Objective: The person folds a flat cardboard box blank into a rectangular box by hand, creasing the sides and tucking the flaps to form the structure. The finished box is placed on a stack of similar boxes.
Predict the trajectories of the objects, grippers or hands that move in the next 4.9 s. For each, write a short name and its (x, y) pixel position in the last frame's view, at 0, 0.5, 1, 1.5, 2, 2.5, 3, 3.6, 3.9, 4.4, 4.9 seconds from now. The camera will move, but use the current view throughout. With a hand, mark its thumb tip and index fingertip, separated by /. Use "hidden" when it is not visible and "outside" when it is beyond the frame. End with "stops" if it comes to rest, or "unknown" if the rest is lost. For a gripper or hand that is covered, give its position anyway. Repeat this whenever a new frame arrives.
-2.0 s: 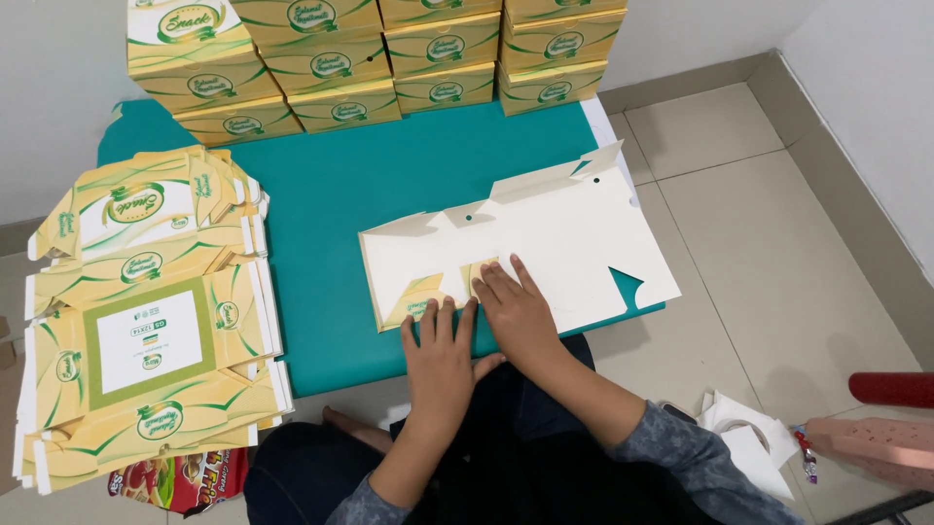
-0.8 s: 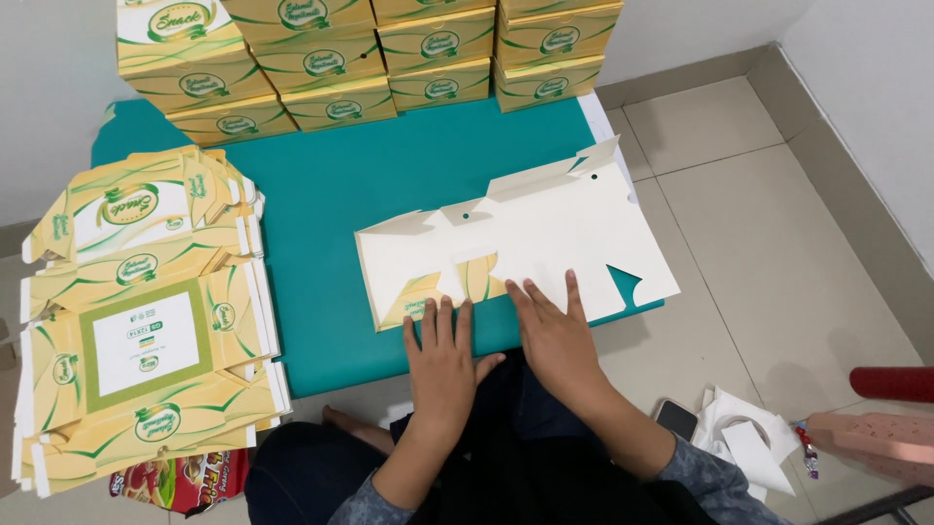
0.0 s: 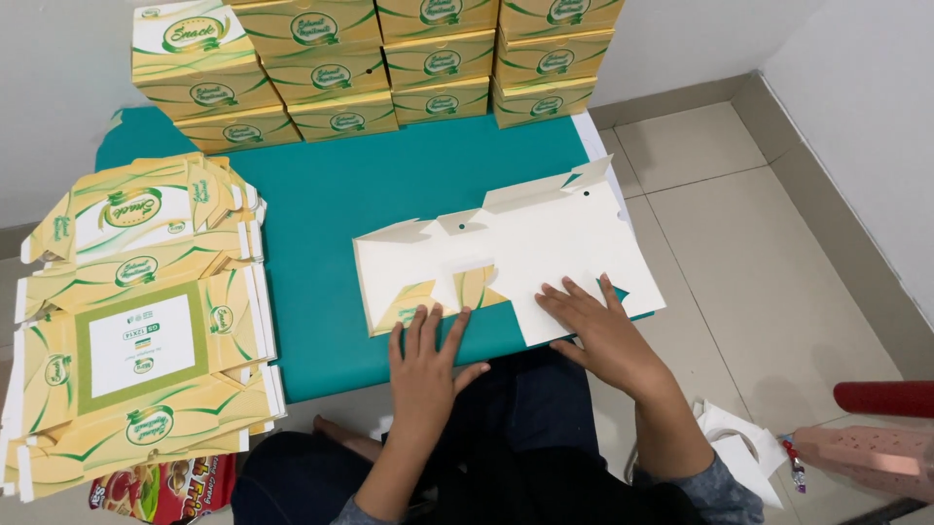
yellow cardboard snack box: (506, 257) (436, 268) (434, 263) (434, 261) (431, 258) (431, 260) (430, 256) (430, 255) (426, 255) (425, 255) (404, 206)
left hand: (489, 364)/(463, 308) (431, 366)/(398, 321) (485, 359)/(441, 291) (490, 371)/(442, 298) (487, 363)/(446, 293) (484, 357)/(443, 293) (548, 356)/(529, 284) (557, 366)/(537, 283) (564, 355)/(532, 283) (496, 302)/(489, 271) (456, 241)/(457, 232)
right hand: (552, 346)/(536, 296) (513, 348)/(497, 303) (495, 269)/(502, 225) (462, 325)/(437, 288) (516, 296)/(510, 269) (497, 304)/(492, 281) (542, 324)/(533, 279) (560, 269)/(582, 228) (553, 269)/(570, 245) (543, 275)/(540, 257) (494, 231)/(488, 219)

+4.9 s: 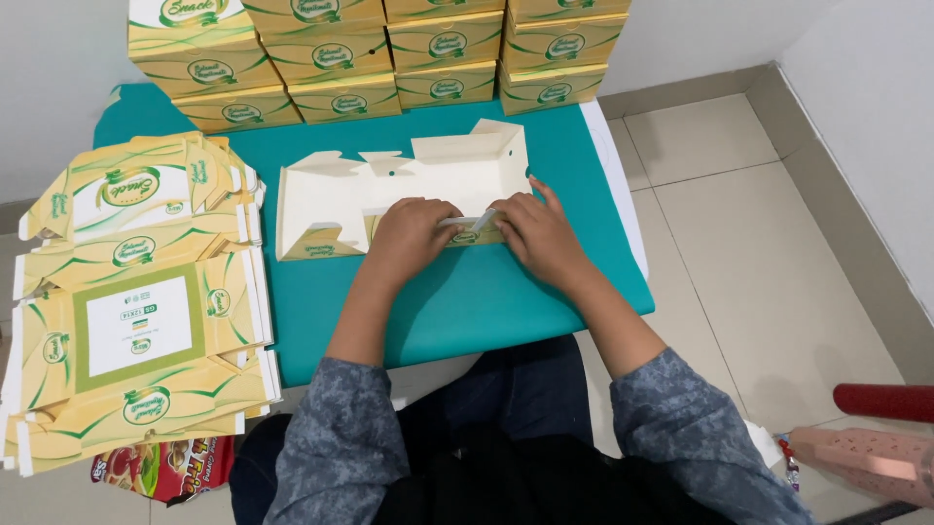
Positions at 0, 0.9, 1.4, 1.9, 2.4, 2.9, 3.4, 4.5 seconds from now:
yellow cardboard snack box: (404, 193) (395, 195) (390, 197) (388, 196) (390, 197) (395, 194) (394, 195) (420, 171)
left hand: (457, 230)/(458, 221) (459, 220)/(459, 217) (458, 221)/(457, 219) (463, 221)/(456, 218) (456, 219)/(452, 219) (391, 234)/(363, 202) (380, 255)/(355, 233) (431, 226)/(432, 226)
right hand: (495, 221)/(490, 209) (486, 217)/(479, 206) (472, 213)/(474, 207) (458, 224)/(462, 211) (479, 224)/(469, 208) (470, 228)/(470, 209) (469, 228)/(469, 211) (469, 231)/(468, 217)

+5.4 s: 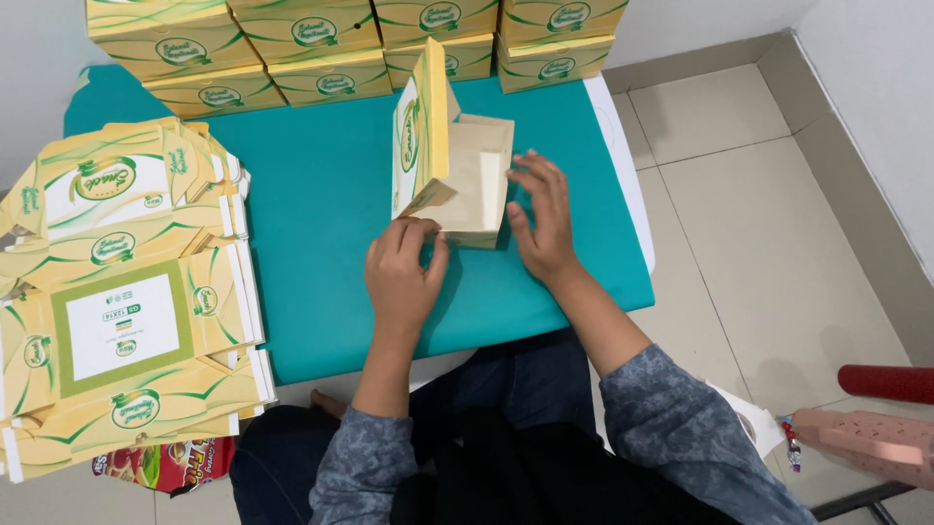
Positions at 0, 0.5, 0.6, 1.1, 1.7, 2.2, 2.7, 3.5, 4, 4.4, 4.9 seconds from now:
yellow cardboard snack box: (447, 163) (409, 198) (391, 181) (391, 193) (400, 178) (420, 157) (426, 149) (458, 149) (458, 150) (451, 147) (450, 150)
left hand: (441, 235)/(438, 229) (374, 224)/(355, 194) (355, 224)/(304, 197) (435, 245)/(389, 217) (415, 252)/(422, 217) (447, 245)/(442, 237) (412, 222)/(400, 222) (438, 222)/(440, 217) (438, 224)/(439, 215) (438, 225)/(437, 218) (414, 219)/(401, 223)
right hand: (508, 204)/(504, 175) (505, 217)/(484, 212) (492, 227)/(470, 218) (484, 238)/(460, 231) (460, 232)/(432, 206) (465, 203)/(458, 185) (503, 188)/(487, 188) (478, 209)/(489, 197) (465, 215)/(453, 200) (461, 221)/(446, 208) (467, 221)/(446, 206)

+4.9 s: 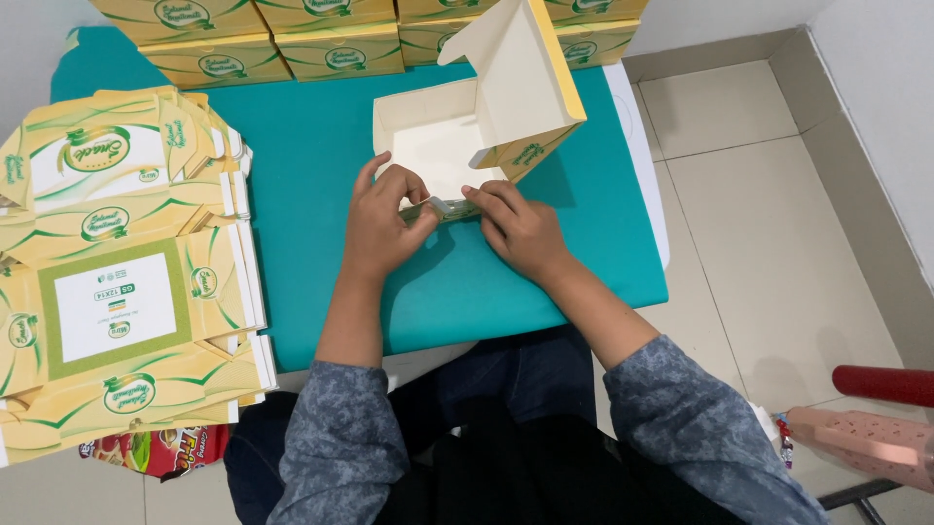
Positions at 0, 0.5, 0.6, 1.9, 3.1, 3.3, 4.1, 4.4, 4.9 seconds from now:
yellow cardboard snack box: (470, 131) (470, 132) (470, 131) (471, 130) (477, 124) (476, 125) (457, 154) (489, 166) (492, 183)
left hand: (428, 203)/(416, 207) (419, 195)/(407, 202) (419, 196)/(407, 201) (443, 205)/(429, 195) (450, 205)/(441, 200) (450, 203)/(444, 203) (384, 185)/(382, 156) (339, 158)/(352, 134) (424, 197)/(398, 126)
right hand: (484, 208)/(464, 191) (487, 209)/(464, 193) (487, 209)/(464, 193) (492, 206)/(472, 194) (490, 206)/(473, 195) (489, 204)/(471, 193) (516, 193)/(501, 205) (573, 148)/(562, 147) (559, 134)/(554, 110)

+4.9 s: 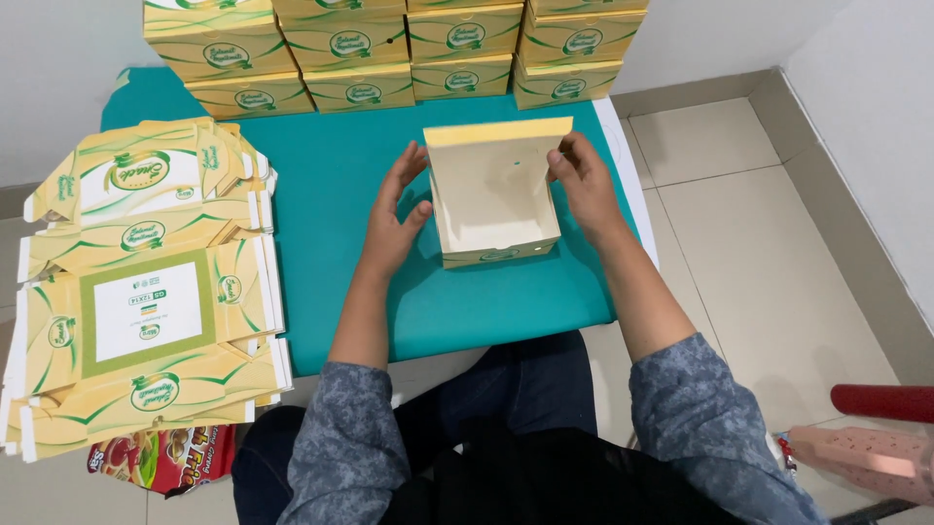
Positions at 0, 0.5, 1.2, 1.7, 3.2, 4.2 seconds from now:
yellow cardboard snack box: (495, 195) (495, 206) (491, 209) (493, 209) (487, 189) (487, 165)
left hand: (435, 205)/(413, 145) (436, 199)/(425, 154) (424, 198)/(421, 157) (431, 207)/(428, 162) (425, 201)/(424, 159) (442, 201)/(444, 186)
right hand: (554, 153)/(549, 133) (558, 172)/(550, 145) (561, 172)/(546, 157) (566, 171)/(548, 158) (549, 197)/(541, 157) (546, 193)/(534, 174)

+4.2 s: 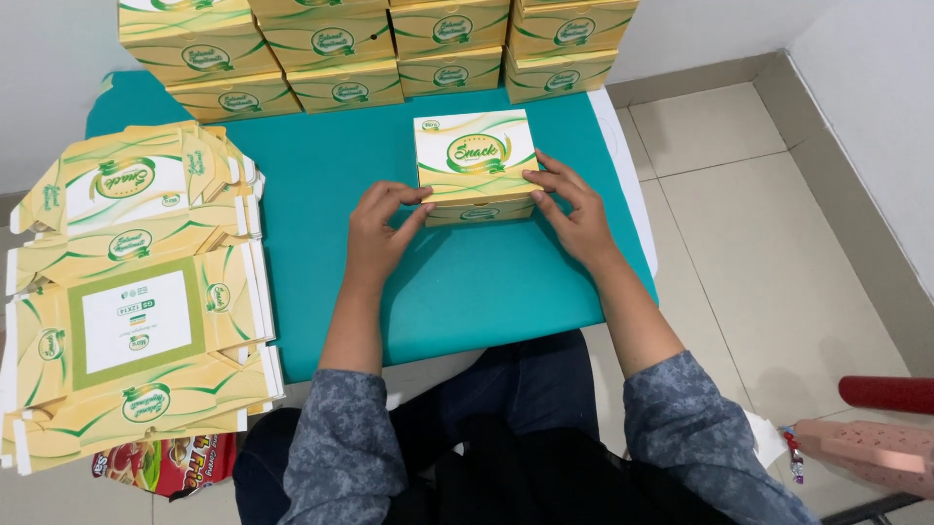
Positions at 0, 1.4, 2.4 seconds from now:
yellow cardboard snack box: (476, 165) (477, 149) outside
left hand: (430, 204)/(431, 188) (441, 206)/(421, 180) outside/(56, 22)
right hand: (537, 192)/(524, 173) (539, 198)/(538, 187) (504, 216)/(500, 182)

